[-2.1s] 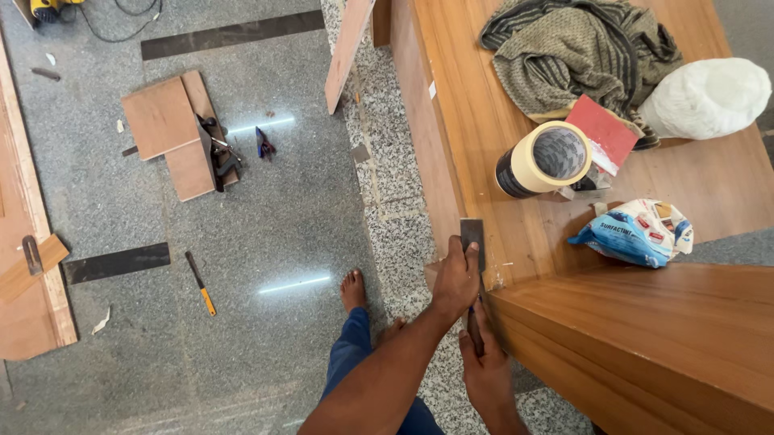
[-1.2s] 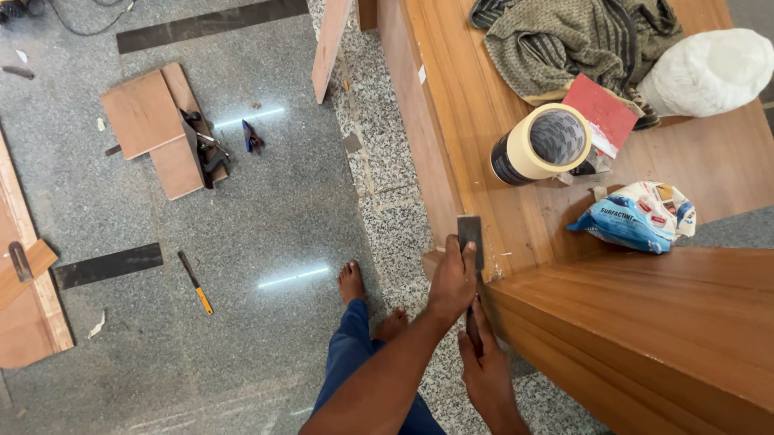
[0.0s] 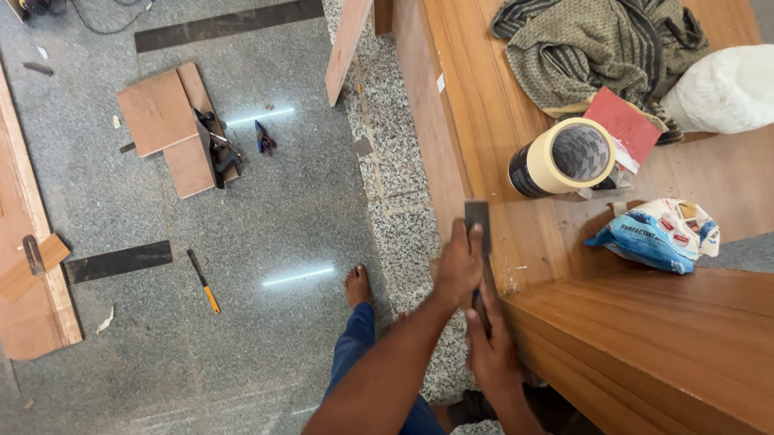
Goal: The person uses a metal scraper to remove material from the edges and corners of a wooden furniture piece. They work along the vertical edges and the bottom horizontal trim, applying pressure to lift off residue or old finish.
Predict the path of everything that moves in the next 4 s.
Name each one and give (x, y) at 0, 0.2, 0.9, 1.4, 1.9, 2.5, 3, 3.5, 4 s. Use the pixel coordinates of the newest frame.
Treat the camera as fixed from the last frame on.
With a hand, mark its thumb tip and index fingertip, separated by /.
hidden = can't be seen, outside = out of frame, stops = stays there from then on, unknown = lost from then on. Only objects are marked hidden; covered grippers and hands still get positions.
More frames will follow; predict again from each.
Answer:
wide chisel with dark brown handle: (481, 279) (480, 279) (473, 255) (471, 251) (464, 233) (462, 242) (452, 258) (396, 260) (422, 239)
left hand: (478, 229)/(472, 235) (477, 225)/(471, 229) (470, 207)/(465, 214) (468, 195)/(461, 203) (463, 188)/(456, 198) (464, 183)/(457, 187) (452, 202)/(451, 210) (382, 215)/(380, 225) (417, 187)/(418, 194)
right hand: (470, 317)/(482, 286) (468, 315)/(480, 283) (461, 292)/(475, 262) (460, 280)/(470, 249) (459, 275)/(472, 242) (451, 271)/(463, 240) (443, 289)/(457, 263) (431, 188)/(445, 179) (454, 187)/(474, 163)

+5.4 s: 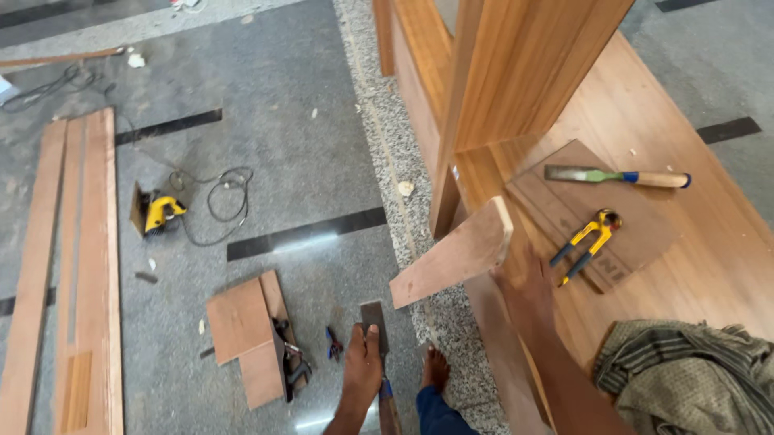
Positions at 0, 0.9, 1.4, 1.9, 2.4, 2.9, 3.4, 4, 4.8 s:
wide chisel with dark brown handle: (383, 378) (388, 264) (413, 313) (417, 336) (445, 299) (484, 242) (462, 225) stops
narrow plywood plank: (457, 256) (485, 357) outside outside outside stops
left hand: (372, 327)/(371, 334) (410, 222)/(405, 235) (442, 272)/(435, 281) (446, 295)/(440, 301) (454, 249)/(456, 252) (459, 202)/(478, 172) (459, 190)/(456, 200) (468, 191)/(463, 197) (471, 183)/(466, 189)
right hand: (495, 276)/(529, 246) (534, 372)/(540, 370) outside outside (435, 337)/(472, 308) (469, 263)/(493, 249) (457, 240)/(475, 224) (454, 239)/(466, 230) (447, 240)/(460, 231)

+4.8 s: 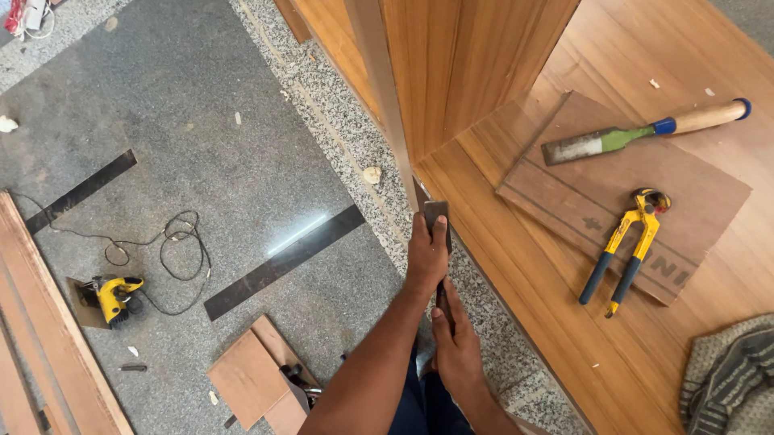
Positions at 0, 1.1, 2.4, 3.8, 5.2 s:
wide chisel with dark brown handle: (441, 274) (450, 275) (448, 289) (452, 298) (446, 287)
left hand: (442, 216)/(438, 218) (448, 220)/(442, 223) (453, 230)/(453, 230) (453, 237)/(453, 232) (446, 227)/(448, 225)
right hand: (436, 313)/(448, 284) (447, 310)/(458, 279) (440, 320)/(456, 292) (444, 329)/(458, 300) (437, 315)/(448, 289)

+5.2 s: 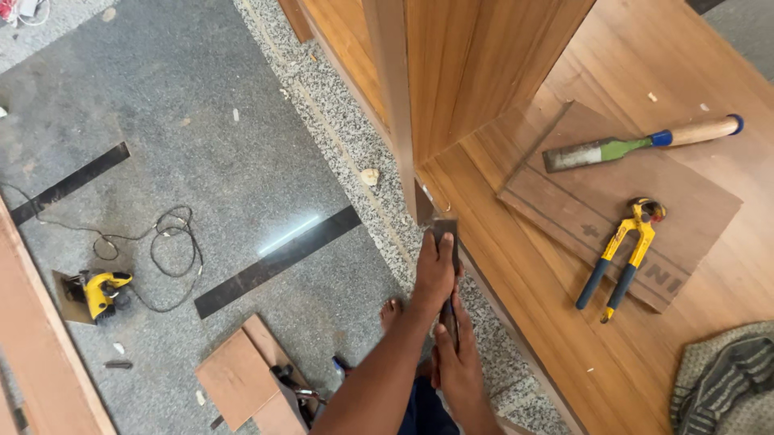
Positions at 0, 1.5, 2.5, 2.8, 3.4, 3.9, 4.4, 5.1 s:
wide chisel with dark brown handle: (447, 294) (438, 287) (429, 271) (424, 267) (417, 257) (410, 253) (413, 259) (424, 263)
left hand: (448, 234)/(450, 232) (443, 222)/(443, 217) (435, 215)/(435, 221) (433, 212)/(432, 217) (427, 202)/(425, 211) (424, 199)/(424, 210) (424, 194)/(423, 201) (421, 189)/(423, 203)
right hand: (440, 322)/(450, 295) (432, 312)/(444, 288) (419, 301)/(434, 279) (415, 299)/(429, 275) (405, 290)/(423, 268) (399, 283)/(420, 258) (401, 278)/(421, 252) (411, 293)/(432, 268)

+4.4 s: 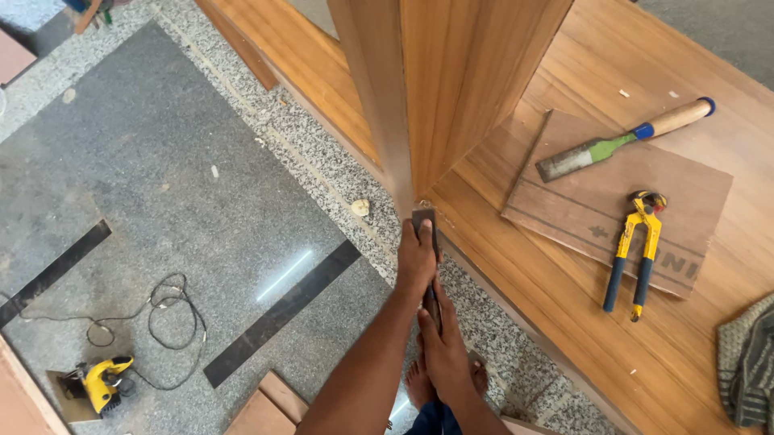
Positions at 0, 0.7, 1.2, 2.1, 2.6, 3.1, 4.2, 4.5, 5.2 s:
wide chisel with dark brown handle: (429, 283) (443, 285) (479, 339) (510, 322) (516, 329) (504, 317) (487, 304) (479, 289) (466, 284)
left hand: (428, 216)/(427, 222) (424, 212)/(427, 224) (416, 204)/(414, 214) (480, 264)/(476, 272) (484, 260)/(476, 264) (477, 261)/(473, 267) (456, 240)/(454, 241) (453, 236)/(451, 240) (441, 224)/(436, 223)
right hand: (423, 305)/(437, 275) (437, 319)/(451, 289) (478, 380)/(490, 346) (523, 361)/(524, 332) (526, 365)/(529, 336) (514, 356)/(518, 328) (491, 331)/(498, 305) (489, 321)/(494, 294) (474, 313)/(481, 292)

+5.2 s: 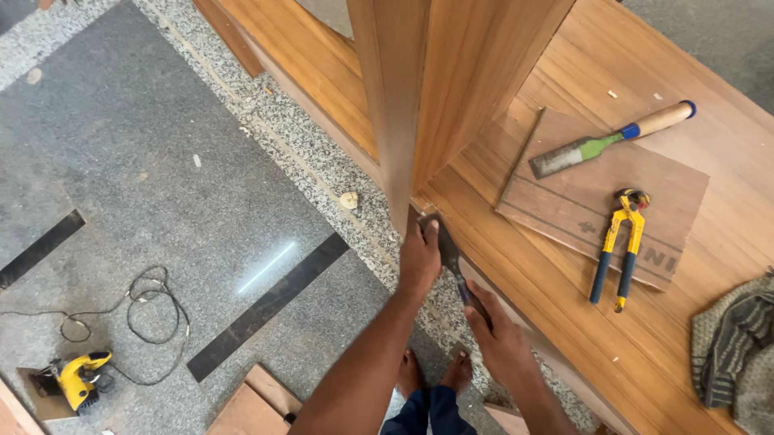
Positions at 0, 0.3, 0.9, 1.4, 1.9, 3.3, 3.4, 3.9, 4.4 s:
wide chisel with dark brown handle: (461, 279) (449, 268) (447, 261) (514, 327) (522, 325) (534, 326) (529, 320) (552, 330) (563, 338)
left hand: (437, 220)/(430, 219) (427, 211)/(425, 215) (424, 210)/(422, 222) (431, 256)/(432, 212) (440, 288)/(463, 245) (442, 167)/(399, 150) (440, 156)/(401, 150) (443, 208)/(410, 201) (435, 193)/(416, 192)
right hand: (469, 308)/(475, 287) (460, 298)/(466, 274) (455, 294)/(462, 273) (519, 366)/(527, 338) (527, 366)/(534, 336) (536, 375)/(545, 336) (534, 369)/(543, 332) (562, 383)/(563, 342) (581, 393)/(581, 349)

